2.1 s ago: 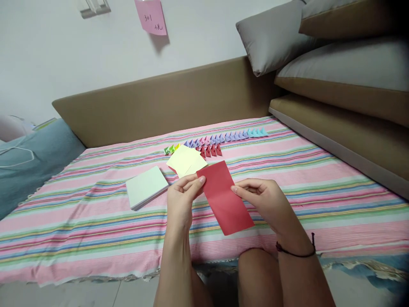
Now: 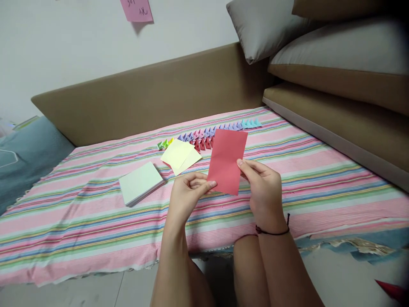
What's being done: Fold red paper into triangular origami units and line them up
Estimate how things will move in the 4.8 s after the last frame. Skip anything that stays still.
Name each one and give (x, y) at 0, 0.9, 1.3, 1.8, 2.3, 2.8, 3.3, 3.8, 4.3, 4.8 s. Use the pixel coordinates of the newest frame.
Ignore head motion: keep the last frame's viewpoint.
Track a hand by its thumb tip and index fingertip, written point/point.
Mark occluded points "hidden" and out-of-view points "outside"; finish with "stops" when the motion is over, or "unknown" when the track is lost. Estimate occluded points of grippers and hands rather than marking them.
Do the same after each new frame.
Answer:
creased red paper sheet: (227, 161) (209, 166) (215, 186) (219, 186) (215, 187) (200, 180) (209, 172) (212, 177) (218, 183) (217, 176)
left hand: (218, 182)/(213, 182) (197, 168)/(197, 167) (208, 180)/(210, 181) (214, 182)/(216, 183) (208, 183)/(211, 179) (189, 176)/(191, 179) (198, 169)/(199, 172) (208, 177)/(209, 178) (217, 171)/(226, 174) (202, 170)/(211, 167)
right hand: (240, 161)/(238, 162) (221, 170)/(219, 171) (223, 174)/(220, 172) (218, 180)/(217, 185) (220, 179)/(216, 185) (250, 169)/(245, 171) (219, 173)/(216, 179) (221, 171)/(218, 177) (216, 175)/(224, 184) (234, 164)/(233, 164)

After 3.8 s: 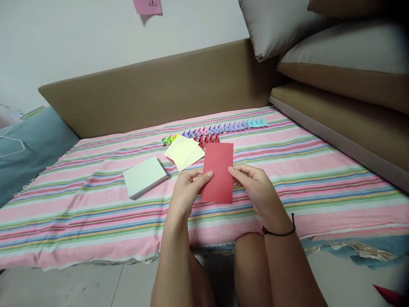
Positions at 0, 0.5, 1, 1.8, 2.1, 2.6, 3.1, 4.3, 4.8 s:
creased red paper sheet: (218, 173) (225, 179) (223, 172) (230, 154) (225, 159) (226, 171) (226, 175) (225, 185) (228, 179)
left hand: (215, 172)/(215, 174) (225, 167)/(233, 170) (209, 165)/(217, 163) (224, 171)/(218, 156) (231, 170)/(221, 152) (216, 177)/(218, 171) (219, 175)/(222, 174) (218, 174)/(222, 178) (194, 172)/(199, 174)
right hand: (228, 167)/(224, 174) (223, 171)/(231, 180) (242, 160)/(240, 161) (241, 158)/(240, 153) (232, 163)/(232, 151) (231, 172)/(238, 145) (230, 172)/(230, 166) (230, 174)/(224, 177) (253, 167)/(248, 170)

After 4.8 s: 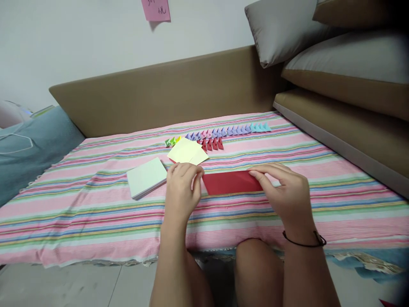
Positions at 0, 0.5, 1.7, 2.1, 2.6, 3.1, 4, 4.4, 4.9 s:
creased red paper sheet: (231, 182) (230, 183) (251, 168) (240, 173) (226, 181) (221, 185) (156, 188) (137, 197) (127, 206)
pale yellow paper sheets: (187, 152) (187, 152) (154, 131) (133, 185) (138, 177) stops
red-topped paper stack: hidden hidden (161, 147) (151, 177) (160, 174) stops
left hand: (198, 174)/(203, 176) (221, 177)/(225, 180) (150, 149)/(147, 149) (123, 189)/(122, 188) unknown
right hand: (256, 172)/(251, 175) (241, 175)/(235, 177) (275, 167)/(273, 167) (267, 170)/(265, 169) (247, 176)/(246, 174) (239, 177)/(236, 177) (193, 165)/(191, 163) (172, 165)/(177, 164) (178, 160)/(183, 155)

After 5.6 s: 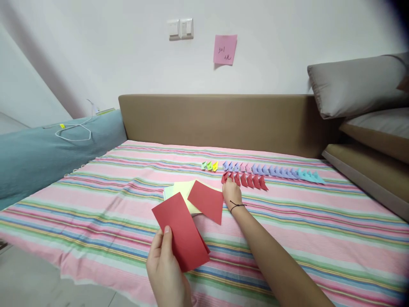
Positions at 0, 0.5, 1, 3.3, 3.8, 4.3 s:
creased red paper sheet: (181, 232) (182, 231) (173, 235) (288, 254) (329, 254) (321, 258)
red-topped paper stack: (206, 201) (206, 201) (207, 205) outside stops
left hand: (170, 225)/(171, 224) (172, 225)/(172, 224) (161, 230)/(161, 230) (280, 232)/(280, 237) (300, 241)/(309, 246) (262, 223)/(268, 223)
right hand: (223, 185)/(227, 182) (224, 184)/(228, 182) (205, 193)/(210, 186) unknown

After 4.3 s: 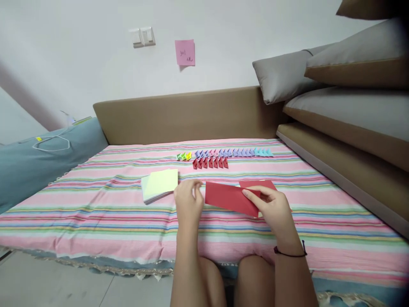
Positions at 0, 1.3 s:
creased red paper sheet: (231, 199) (232, 189)
left hand: (198, 185)/(203, 185) (223, 185)/(224, 186)

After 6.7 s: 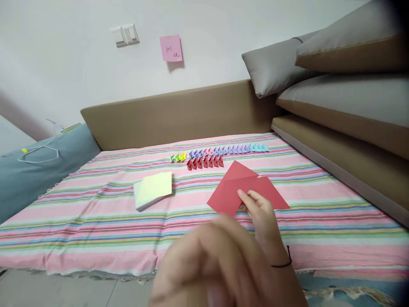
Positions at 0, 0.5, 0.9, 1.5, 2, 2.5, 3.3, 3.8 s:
creased red paper sheet: (231, 189) (233, 194) (233, 202) (234, 199) (239, 189) (237, 200) (238, 204) (237, 206)
right hand: (239, 191)/(243, 201) (231, 195)/(244, 210) (245, 192)/(248, 203) (243, 188)/(239, 183) (243, 191)/(255, 176) (241, 198)/(238, 199) (249, 200)/(247, 198) (256, 198)/(253, 200)

